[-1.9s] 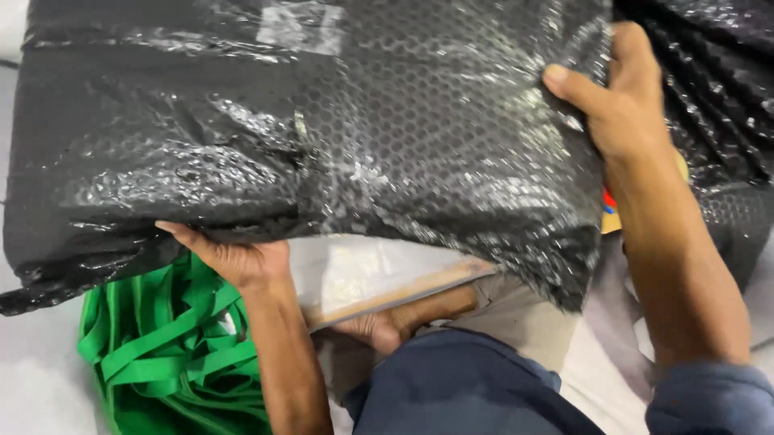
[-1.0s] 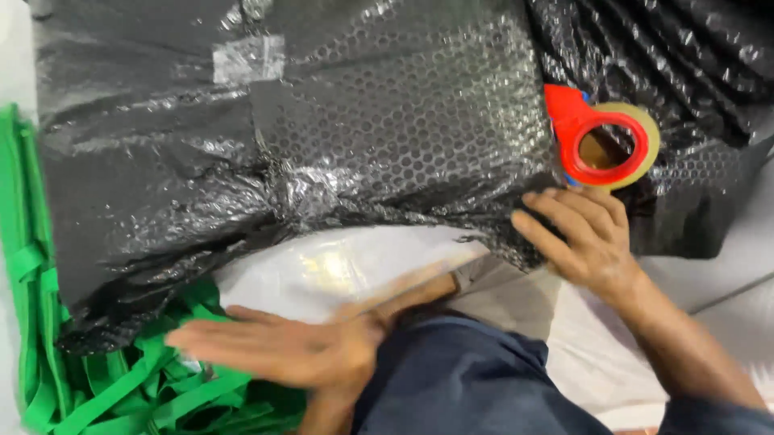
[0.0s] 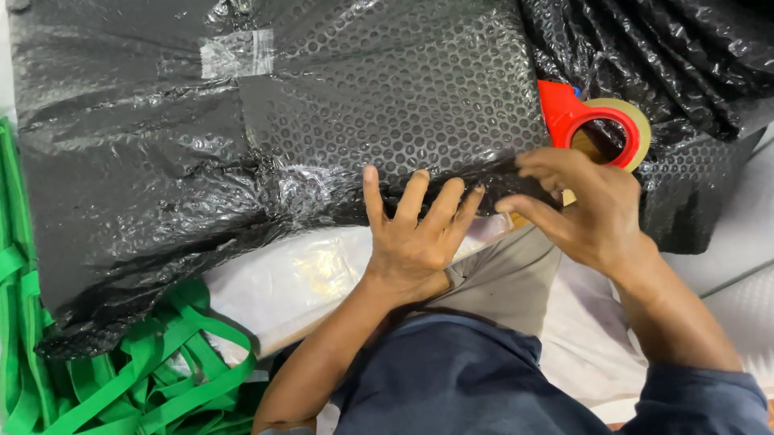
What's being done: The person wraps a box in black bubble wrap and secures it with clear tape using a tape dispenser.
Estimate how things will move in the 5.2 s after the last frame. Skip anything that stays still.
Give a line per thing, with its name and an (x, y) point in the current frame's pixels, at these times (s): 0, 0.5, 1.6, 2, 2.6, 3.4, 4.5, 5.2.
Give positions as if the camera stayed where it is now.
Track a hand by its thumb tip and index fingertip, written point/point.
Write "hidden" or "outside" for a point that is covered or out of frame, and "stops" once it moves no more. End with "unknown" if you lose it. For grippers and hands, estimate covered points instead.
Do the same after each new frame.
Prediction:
box wrapped in black bubble wrap: (269, 118) (270, 116) (269, 118) (269, 114) (267, 113) (277, 111) (286, 115) (287, 118)
left hand: (468, 190)/(476, 187) (493, 210)/(466, 204) (482, 186)/(472, 190) (465, 186)/(484, 176) (462, 199)/(447, 145) (398, 222)/(387, 220) (386, 227)/(369, 224) (372, 193)/(357, 207)
right hand: (500, 204)/(529, 175) (507, 213)/(512, 199) (511, 194)/(504, 185) (501, 186)/(500, 188) (492, 179)/(500, 142) (491, 176)/(504, 131) (488, 177)/(497, 135) (488, 172)/(493, 134)

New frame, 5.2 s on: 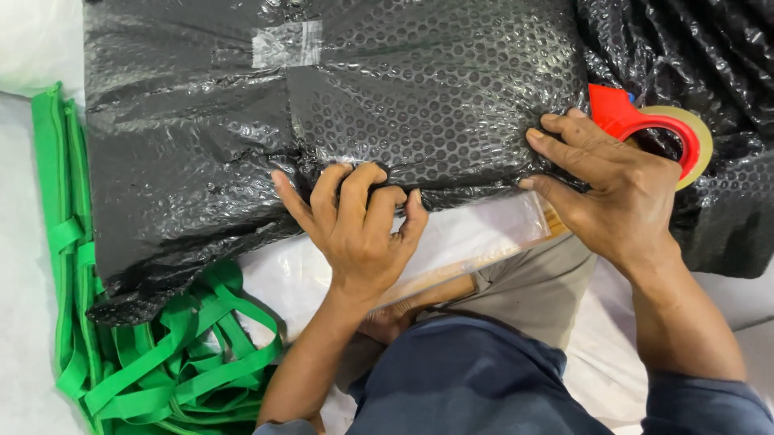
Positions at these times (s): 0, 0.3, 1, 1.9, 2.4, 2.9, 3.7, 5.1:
box wrapped in black bubble wrap: (327, 109) (324, 108) (304, 103) (312, 99) stops
red and blue tape dispenser: (653, 138) (653, 138) (653, 138) (667, 137) (696, 214) (685, 293) (690, 307) (680, 308)
left hand: (407, 186)/(391, 199) (477, 202)/(485, 173) (493, 157)/(496, 153) (576, 242)/(600, 219) (602, 227)/(615, 205) (619, 253)/(634, 240) (635, 258)/(639, 240) (630, 270)/(636, 264)
right hand: (526, 174)/(535, 135) (524, 173)/(534, 134) (568, 192)/(573, 130) (655, 173)/(683, 179) outside/(765, 237) outside/(736, 310) outside/(736, 321) (756, 322)/(718, 313)

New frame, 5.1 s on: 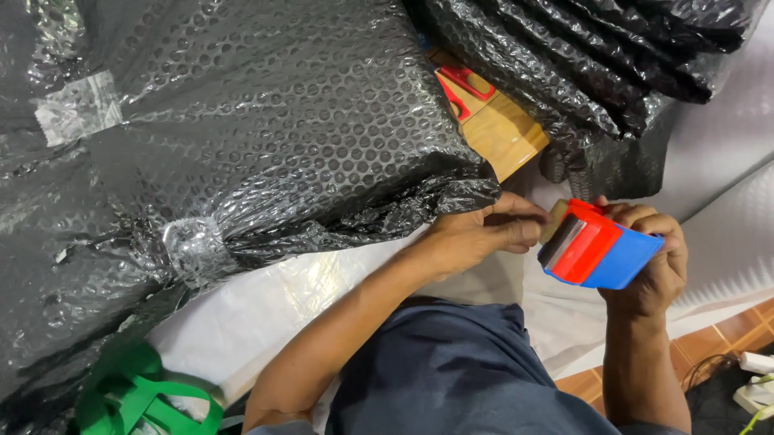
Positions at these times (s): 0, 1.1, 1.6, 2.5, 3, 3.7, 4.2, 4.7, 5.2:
red and blue tape dispenser: (597, 245) (575, 236) (552, 249) (541, 245) (533, 242) (545, 258) (527, 250) (491, 270) (606, 187)
left hand: (537, 229)/(546, 217) (512, 209)/(517, 210) (477, 211)/(507, 199) (502, 201)/(502, 172) (504, 209)/(506, 183) (510, 206)/(512, 181) (504, 204)/(482, 204) (511, 213)/(503, 213) (546, 265)/(540, 267)
right hand: (662, 242)/(630, 240) (643, 250)/(609, 245) (588, 281)/(590, 288) (565, 258)/(579, 283) (554, 251)/(558, 277) (563, 273)/(576, 283) (563, 238)/(562, 268) (506, 269)/(518, 288) (609, 223)/(636, 236)

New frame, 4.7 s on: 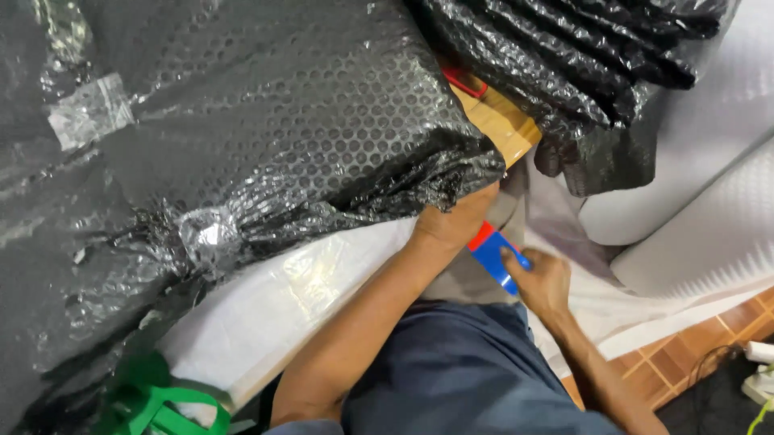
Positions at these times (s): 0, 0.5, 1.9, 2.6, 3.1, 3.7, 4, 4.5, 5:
red and blue tape dispenser: (498, 256) (606, 149) (512, 99) stops
piece of clear tape: hidden hidden (413, 278) (536, 265) (450, 217) (450, 168) (495, 199) (431, 184) (460, 165)
left hand: (517, 193)/(508, 195) (555, 236)/(549, 240) (396, 268)/(391, 256) (419, 252)/(421, 230) (387, 215)/(395, 209) (387, 194)/(393, 191) (375, 197)/(385, 204) (378, 190)/(376, 195) (375, 187)/(381, 190)
right hand: (512, 255)/(525, 274) (615, 191)/(642, 204) (425, 279)/(421, 276) (491, 266)/(555, 263) (468, 223)/(450, 188) (430, 186)/(456, 166) (466, 207)/(536, 215) (428, 197)/(448, 199) (446, 183)/(479, 170)

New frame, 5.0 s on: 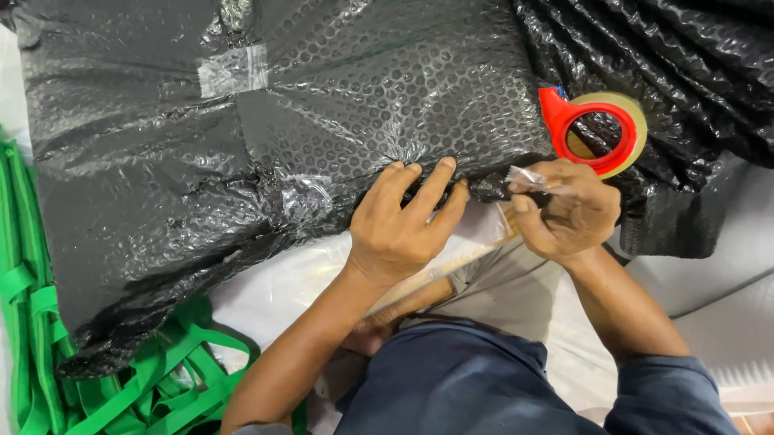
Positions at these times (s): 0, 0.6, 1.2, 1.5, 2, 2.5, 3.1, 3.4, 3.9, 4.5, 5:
piece of clear tape: (530, 180) (496, 193) (501, 219) (490, 206) (473, 186) (465, 178) (464, 164) (464, 156) (463, 151) (484, 168) (484, 168)
left hand: (459, 180)/(460, 185) (460, 195)/(466, 191) (456, 175)/(457, 179) (443, 172)/(456, 177) (439, 176)/(456, 175) (439, 168)/(450, 152) (433, 164)/(455, 170) (423, 157)/(453, 155) (443, 164)/(452, 154) (455, 184)/(485, 170) (451, 184)/(475, 161)
right hand: (512, 195)/(547, 188) (484, 195)/(499, 198) (491, 243)/(505, 229) (478, 217)/(482, 218) (479, 181)/(480, 187) (477, 176)/(479, 172) (488, 192)/(472, 191) (480, 184)/(473, 168) (460, 183)/(470, 153) (541, 194)/(562, 177) (518, 162)/(524, 171)

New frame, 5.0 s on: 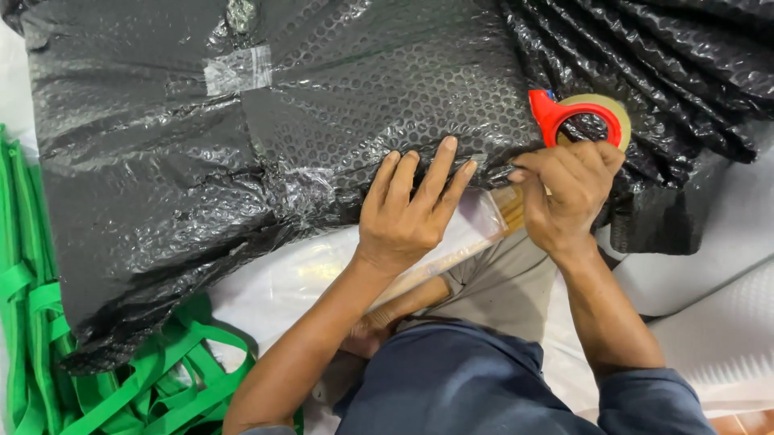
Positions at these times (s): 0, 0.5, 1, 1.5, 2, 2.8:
left hand: (450, 177)/(473, 155) (446, 176)/(473, 156) (393, 292)/(401, 234) (132, 299)/(118, 271) (118, 306)/(57, 296) (134, 303)/(45, 260)
right hand: (513, 160)/(518, 168) (512, 168)/(524, 170) (483, 201)/(482, 179) (319, 224)/(289, 209) (204, 274)/(199, 262) (437, 28)/outside

